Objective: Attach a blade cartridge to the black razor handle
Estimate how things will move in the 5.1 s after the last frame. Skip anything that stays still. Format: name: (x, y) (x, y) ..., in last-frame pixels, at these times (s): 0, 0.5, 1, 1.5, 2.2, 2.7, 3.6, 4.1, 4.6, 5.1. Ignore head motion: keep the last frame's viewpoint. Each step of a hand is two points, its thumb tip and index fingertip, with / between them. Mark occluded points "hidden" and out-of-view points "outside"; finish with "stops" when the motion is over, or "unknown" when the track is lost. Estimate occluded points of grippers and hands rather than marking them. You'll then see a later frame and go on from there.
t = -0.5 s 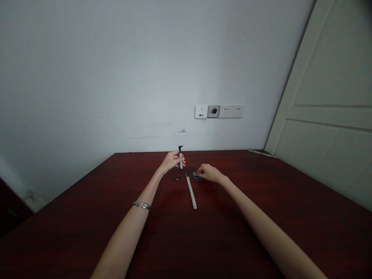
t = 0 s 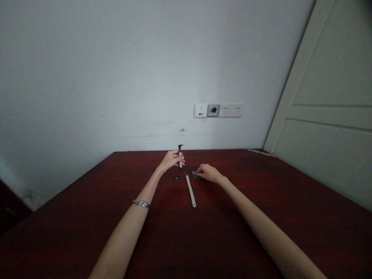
black and green blade cartridge: (196, 174) (196, 174) (196, 174) (196, 173) (195, 165) (191, 158) (189, 161) (189, 160) (191, 158) (190, 147)
right hand: (198, 174)/(197, 175) (198, 174)/(197, 175) (198, 174)/(196, 175) (197, 172)/(196, 174) (198, 165)/(197, 167) (194, 157)/(192, 159) (191, 162)/(188, 160) (193, 162)/(190, 159) (194, 159)/(191, 156) (193, 149)/(191, 146)

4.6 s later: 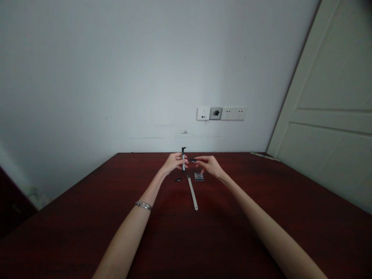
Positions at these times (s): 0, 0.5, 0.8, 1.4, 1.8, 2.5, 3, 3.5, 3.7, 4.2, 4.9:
black and silver razor handle: (184, 160) (181, 160) (184, 163) (191, 165) stops
black and green blade cartridge: (193, 160) (193, 150) (191, 150) stops
left hand: (188, 161)/(187, 159) (186, 161)/(182, 158) (190, 163)/(183, 163) (196, 167)/(190, 168) stops
right hand: (196, 162)/(193, 159) (195, 152)/(193, 149) (194, 152)/(192, 150) (194, 155)/(191, 151) stops

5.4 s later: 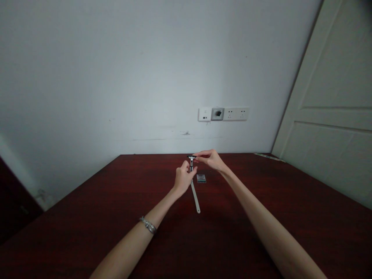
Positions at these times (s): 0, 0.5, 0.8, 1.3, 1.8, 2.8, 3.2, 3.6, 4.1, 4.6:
black and silver razor handle: (192, 168) (191, 168) (191, 168) (191, 167) (190, 165) (191, 159) (192, 159) (192, 160) (190, 158) (189, 158)
left hand: (196, 168)/(190, 171) (195, 167)/(189, 171) (195, 167)/(189, 170) (196, 167)/(189, 170) (196, 163)/(196, 165) (192, 160)/(193, 170) (191, 162)/(193, 171) (191, 163)/(192, 173) (190, 161)/(192, 169) (189, 160)/(191, 169)

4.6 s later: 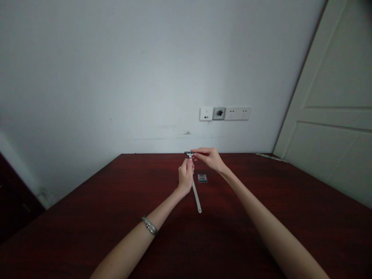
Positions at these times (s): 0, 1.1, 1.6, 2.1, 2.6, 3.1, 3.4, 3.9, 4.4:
black and silver razor handle: (190, 157) hidden (190, 158) (189, 159) (191, 165) (189, 164) (188, 164) (189, 164) (194, 162)
right hand: (194, 155)/(190, 152) (194, 156)/(191, 154) (194, 156)/(190, 155) (194, 156)/(190, 154) (195, 156)/(191, 151) (200, 153)/(197, 148) (204, 153)/(203, 155) (189, 171)/(192, 177) (192, 167)/(197, 173)

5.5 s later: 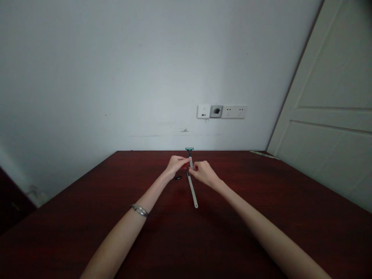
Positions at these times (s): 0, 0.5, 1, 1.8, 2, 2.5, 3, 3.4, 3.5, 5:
black and silver razor handle: (191, 164) (194, 166) (191, 174) (187, 183) (186, 183) (184, 183) stops
black and green blade cartridge: (189, 149) (193, 155) (190, 164) (185, 173) (184, 172) (181, 173) stops
black and green blade cartridge: (178, 177) (178, 177) (179, 177) (176, 176) (172, 172) (174, 165) (182, 164) (188, 166) (188, 167) (192, 160)
left hand: (191, 159)/(191, 163) (178, 179)/(176, 178) (175, 180)/(174, 179) (172, 177)/(172, 178) (168, 174)/(168, 175) (170, 168)/(170, 169) (178, 166)/(179, 167) (185, 169)/(186, 170) (185, 170)/(186, 170) (187, 162)/(188, 161)
right hand: (191, 168)/(194, 173) (193, 170)/(197, 175) (190, 180)/(194, 182) (185, 189)/(189, 187) (185, 188)/(189, 185) (181, 189)/(188, 186) (192, 167)/(190, 165) (192, 167)/(187, 165) (192, 166)/(187, 165) (195, 162)/(194, 160)

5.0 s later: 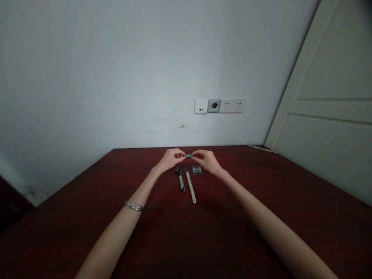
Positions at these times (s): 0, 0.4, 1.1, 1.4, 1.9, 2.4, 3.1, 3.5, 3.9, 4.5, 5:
black and silver razor handle: (181, 181) (181, 181) (181, 181) (181, 181) (181, 181) (181, 181) (181, 181) (181, 181) (182, 182) (184, 170) (204, 162)
black and green blade cartridge: (177, 170) (177, 170) (177, 170) (177, 170) (177, 170) (177, 170) (177, 170) (178, 166) (179, 163) (181, 158) (202, 152)
black and green blade cartridge: (189, 156) (195, 160) (198, 168) (197, 169) (196, 168) (197, 169) (197, 169) hidden hidden hidden hidden
left hand: (185, 158)/(186, 157) (179, 158)/(180, 156) (174, 160)/(174, 160) (174, 160)/(174, 161) (174, 161)/(173, 161) (175, 162)/(173, 162) (175, 163)/(174, 165) (182, 175)/(179, 177) (184, 177)/(179, 177) (186, 165)/(182, 168) (205, 159)/(201, 160)
right hand: (192, 158)/(191, 156) (199, 161)/(197, 161) (202, 170)/(201, 170) (201, 170)/(200, 169) (200, 170)/(200, 170) (201, 170)/(200, 169) (198, 163)/(198, 165) (192, 164)/(193, 167) (189, 164)/(189, 167) (190, 165)/(196, 169) (204, 172)/(208, 171)

